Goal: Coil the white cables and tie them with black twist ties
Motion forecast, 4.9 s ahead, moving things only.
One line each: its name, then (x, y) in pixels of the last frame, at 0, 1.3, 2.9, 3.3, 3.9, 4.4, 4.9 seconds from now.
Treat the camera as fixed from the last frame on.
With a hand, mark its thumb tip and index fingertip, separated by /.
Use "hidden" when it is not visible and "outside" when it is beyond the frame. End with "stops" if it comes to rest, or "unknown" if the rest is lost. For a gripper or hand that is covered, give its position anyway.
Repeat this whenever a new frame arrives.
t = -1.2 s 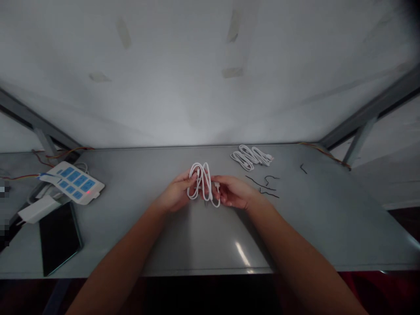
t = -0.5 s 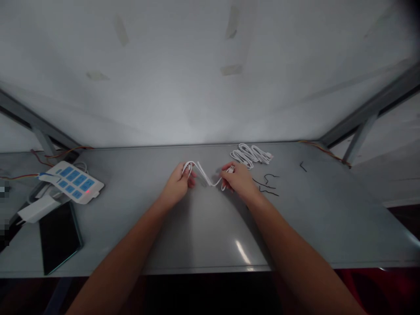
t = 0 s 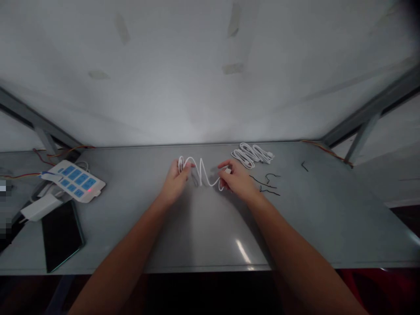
white cable: (203, 173) (207, 179) (205, 165) (200, 165) (203, 169) (203, 176) (206, 177)
left hand: (190, 162)/(191, 165) (214, 183)/(208, 173) (159, 152)/(163, 152) (198, 174)/(204, 168) (183, 163)/(187, 160) (177, 169)/(177, 175) (200, 170)/(203, 173)
right hand: (218, 174)/(218, 168) (209, 166)/(208, 175) unknown

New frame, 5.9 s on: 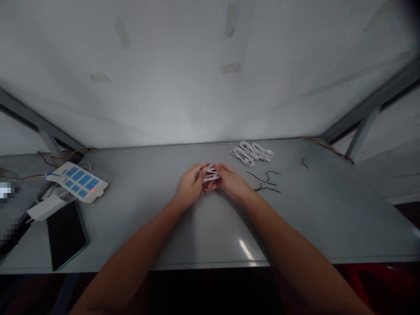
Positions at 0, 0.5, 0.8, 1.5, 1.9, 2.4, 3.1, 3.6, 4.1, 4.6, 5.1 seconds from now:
white cable: (210, 174) (205, 172) (205, 171) (206, 169) (203, 171) (200, 178) (200, 175) (201, 174) (198, 175) (200, 173) (203, 172)
black twist tie: (270, 171) (269, 173) (267, 162) hidden hidden hidden hidden hidden hidden (202, 172) hidden
left hand: (205, 169)/(209, 166) (202, 169)/(207, 174) (201, 168)/(204, 168) (203, 168)/(205, 167) (199, 168)/(202, 170) (202, 172)/(204, 176) (203, 172)/(203, 172) (201, 172)/(204, 172) (199, 175)/(205, 175) (200, 174)/(201, 172) (202, 175)/(206, 173)
right hand: (211, 163)/(208, 173) (270, 175)/(277, 176) (267, 165)/(272, 167) (204, 174)/(202, 175) (204, 179)/(201, 184) (204, 183)/(199, 188) (207, 177)/(206, 181) (208, 177)/(204, 179) (206, 179)/(200, 181) (208, 176)/(204, 180) (207, 176)/(204, 179)

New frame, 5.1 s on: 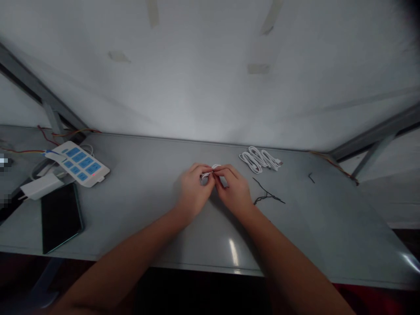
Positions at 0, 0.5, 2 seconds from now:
left hand: (210, 174)/(214, 172) (210, 169)/(210, 174) (195, 167)/(196, 157)
right hand: (217, 176)/(213, 179) (218, 175)/(215, 173) (225, 171)/(220, 162)

